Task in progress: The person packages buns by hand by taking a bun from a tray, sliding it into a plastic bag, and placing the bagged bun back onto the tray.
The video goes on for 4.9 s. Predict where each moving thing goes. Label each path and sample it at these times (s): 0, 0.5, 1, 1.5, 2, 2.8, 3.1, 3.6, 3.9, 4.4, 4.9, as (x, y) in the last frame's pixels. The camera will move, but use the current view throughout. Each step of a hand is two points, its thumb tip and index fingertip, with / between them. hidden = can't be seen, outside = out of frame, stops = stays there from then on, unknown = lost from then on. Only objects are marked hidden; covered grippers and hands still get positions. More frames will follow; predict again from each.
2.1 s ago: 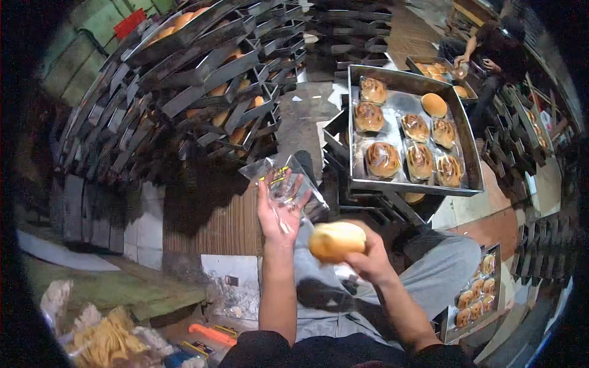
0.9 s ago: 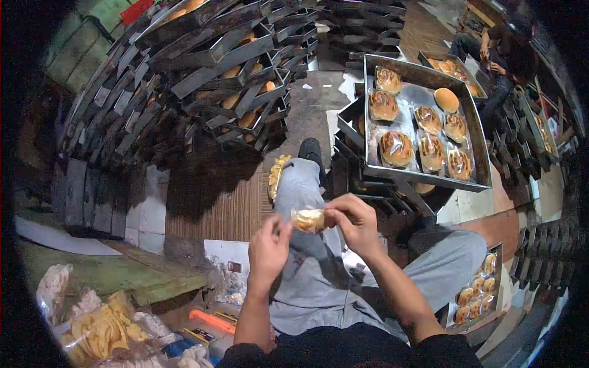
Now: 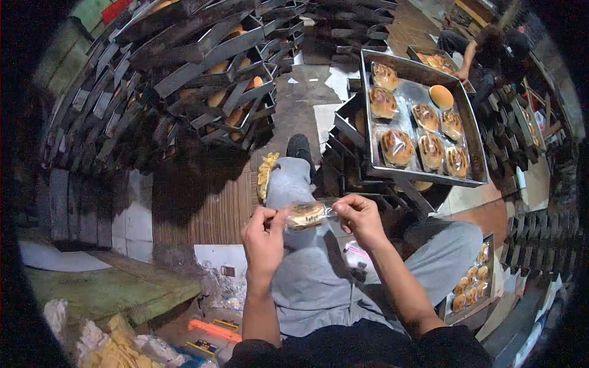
round golden bun: (306, 215) (299, 224) (344, 217) (414, 84) stops
clear printed plastic bag: (307, 215) (301, 224) (344, 217) (414, 84) stops
round golden bun: (442, 97) (442, 97) (442, 97) (442, 97) (442, 97) (442, 97) (442, 97) (442, 102) (467, 141) (349, 197) (311, 183)
clear printed plastic bag: hidden hidden hidden hidden (362, 258) (385, 202) (300, 161) (311, 156) (307, 166) (350, 200) (310, 185)
left hand: (286, 212)/(277, 220) (284, 222)/(274, 231) (356, 262)/(355, 246) (252, 258)/(240, 247) (356, 261)/(352, 255) (392, 236)/(386, 205) (285, 160)/(300, 153) (295, 149)/(309, 139) (292, 163)/(306, 159) (321, 189)/(347, 177) (281, 180)/(310, 162)
right hand: (336, 205)/(336, 208) (332, 213)/(332, 219) (373, 216)/(373, 192) (445, 170)/(444, 171) (369, 272)/(367, 264) (365, 255)/(385, 202) (388, 199)/(380, 189) (440, 89)/(447, 92) (480, 160)/(466, 139) (353, 236)/(357, 214) (358, 307)/(353, 307)

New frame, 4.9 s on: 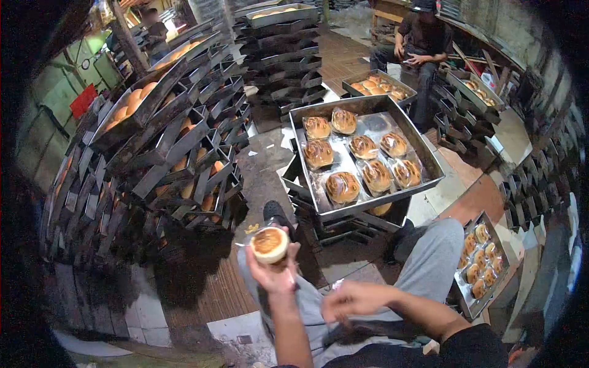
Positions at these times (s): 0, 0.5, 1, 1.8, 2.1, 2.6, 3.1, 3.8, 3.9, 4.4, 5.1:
round golden bun: (344, 121) (344, 121) (344, 121) (344, 121) (344, 121) (344, 121) (354, 133) (511, 138) (536, 171) (497, 239) (485, 232)
clear printed plastic bag: (344, 121) (344, 121) (344, 121) (344, 121) (344, 121) (344, 121) (354, 133) (512, 138) (537, 172) (498, 240) (486, 232)
round golden bun: (270, 245) (302, 276) (309, 279) (291, 274) (289, 288) (358, 149) (390, 134) (527, 166) (546, 200) (510, 246) (499, 232)
clear printed plastic bag: (269, 247) (301, 276) (309, 279) (292, 271) (292, 287) (357, 152) (389, 134) (527, 166) (546, 201) (511, 246) (500, 232)
square metal baking tray: (363, 155) (363, 155) (363, 155) (363, 155) (363, 155) (363, 155) (363, 170) (492, 201) (515, 226) (488, 268) (477, 263)
left hand: (244, 250)/(263, 229) (273, 282)/(267, 272) (276, 279)/(275, 282) (265, 272)/(259, 278) (276, 305)/(264, 300) (299, 272)/(280, 257) (288, 270)/(271, 257) (300, 260)/(290, 248) (317, 255)/(311, 244) (326, 270)/(320, 264) (336, 277)/(332, 276)
right hand: (338, 334)/(337, 335) (310, 267)/(306, 261) (323, 261)/(322, 261) (300, 243)/(302, 246) (301, 277)/(301, 286) (378, 134)/(368, 134) (429, 184)/(430, 187) (498, 294)/(497, 296) (506, 307)/(505, 309) (471, 313)/(472, 311) (465, 302)/(473, 303)

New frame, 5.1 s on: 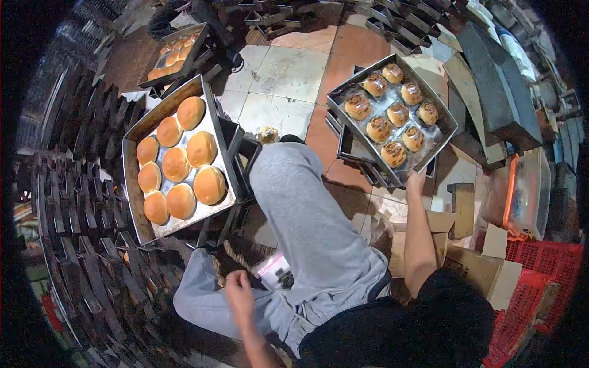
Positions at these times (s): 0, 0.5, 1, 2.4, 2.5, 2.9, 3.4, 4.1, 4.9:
round golden bun: (181, 201) (181, 201) (181, 201) (183, 204) (169, 207) (190, 301) (177, 273) (170, 295) (199, 307)
clear printed plastic bag: hidden hidden (263, 273) (196, 268) (190, 274) (180, 274) (183, 267) (174, 293) (202, 303)
left hand: (243, 274)/(241, 274) (263, 285)/(257, 283) (247, 275)/(243, 271) (176, 291)/(176, 277) (173, 297)/(173, 282) (158, 302)/(160, 284) (173, 293)/(174, 274) (162, 317)/(158, 299) (186, 328)/(185, 327)
right hand: (410, 169)/(421, 161) (287, 210)/(279, 188) (238, 281)/(230, 274) (171, 215)/(173, 192) (154, 219)/(156, 195) (198, 312)/(173, 305) (192, 299)/(172, 293) (232, 337)/(233, 332) (183, 299)/(185, 296)

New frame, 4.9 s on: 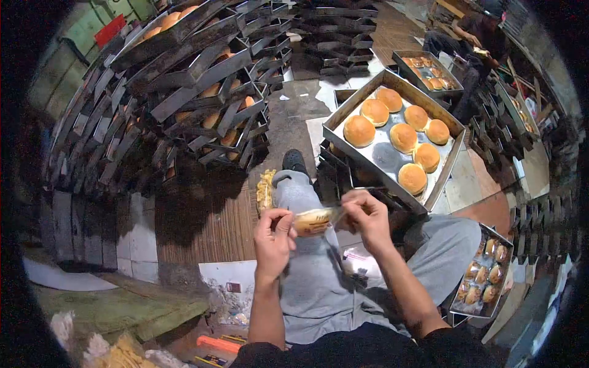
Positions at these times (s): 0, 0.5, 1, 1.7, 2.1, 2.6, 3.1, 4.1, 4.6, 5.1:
round golden bun: (312, 221) (295, 214) (355, 205) (390, 158) stops
clear printed plastic bag: (313, 221) (297, 215) (354, 204) (390, 158) stops
round golden bun: (412, 178) (412, 178) (412, 178) (412, 178) (412, 178) (412, 178) (408, 177) (329, 218) (323, 182) (305, 194)
clear printed plastic bag: hidden hidden hidden (355, 263) (361, 260) (369, 222) (305, 198) (313, 184) (323, 185) (301, 196)
left hand: (296, 220)/(295, 219) (279, 221)/(271, 229) (351, 242)/(348, 220) (354, 259)/(350, 253) (375, 263)/(371, 251) (374, 255)/(397, 232) (292, 188)/(304, 182) (297, 189)/(320, 179) (309, 178)/(329, 170) (289, 192)/(313, 179)
right hand: (347, 208)/(348, 208) (327, 210)/(327, 215) (364, 200)/(365, 188) (363, 276)/(364, 266) (377, 268)/(375, 261) (365, 254)/(370, 224) (413, 168)/(414, 162) (345, 250)/(337, 227) (344, 281)/(343, 278) (349, 223)/(347, 209)

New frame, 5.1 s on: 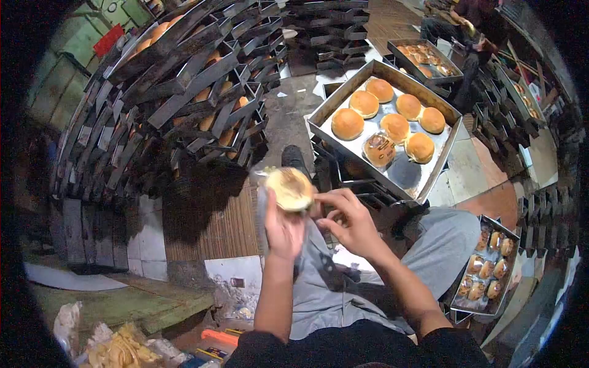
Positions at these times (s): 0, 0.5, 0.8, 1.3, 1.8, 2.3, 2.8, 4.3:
round golden bun: (289, 190) (298, 215) (305, 219) (283, 215) (371, 190) (412, 174) stops
clear printed plastic bag: (286, 191) (297, 216) (305, 219) (284, 215) (369, 194) (412, 174) stops
clear printed plastic bag: hidden hidden hidden hidden hidden hidden (358, 255) (296, 169)
left hand: (265, 189)/(290, 176) (276, 209)/(273, 206) (267, 213)/(266, 216) (257, 221)/(253, 229) (337, 225)/(334, 212) (340, 233)/(337, 221) (355, 260)/(352, 249) (289, 166)/(298, 161)
right hand: (324, 218)/(321, 204) (310, 211)/(305, 203) (333, 200)/(331, 200) (306, 209)/(305, 216) (384, 186)/(394, 170) (353, 263)/(356, 263) (359, 272)/(355, 264) (441, 116)/(441, 123)

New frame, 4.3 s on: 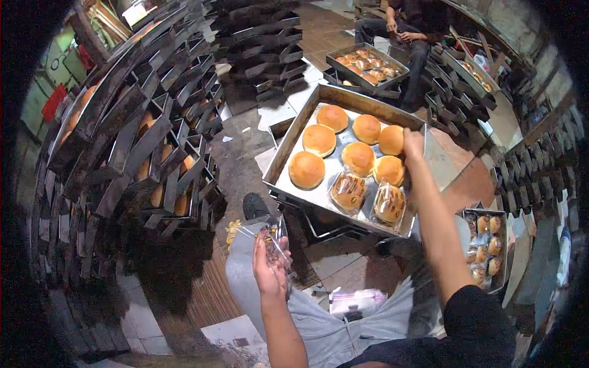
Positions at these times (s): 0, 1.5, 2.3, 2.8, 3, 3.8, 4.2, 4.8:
round golden bun: (392, 140) (268, 249) (259, 268) (275, 294) (287, 297) (273, 289) (388, 180) (403, 138)
clear printed plastic bag: (266, 241) (267, 244) (256, 262) (277, 287) (289, 292) (274, 288) (381, 187) (403, 138)
left hand: (257, 242)/(265, 231) (240, 264)/(258, 243) (235, 288)/(260, 264) (258, 307)/(255, 303) (262, 317)/(261, 317) (273, 319)/(267, 310) (343, 305)/(339, 301) (357, 314)/(349, 294)
right hand: (404, 129)/(404, 136) (321, 350)/(322, 349) (322, 327)/(316, 319) (290, 298)/(288, 296) (309, 288)/(308, 286) (290, 282)/(288, 286) (389, 191)/(390, 180) (359, 309)/(359, 302)

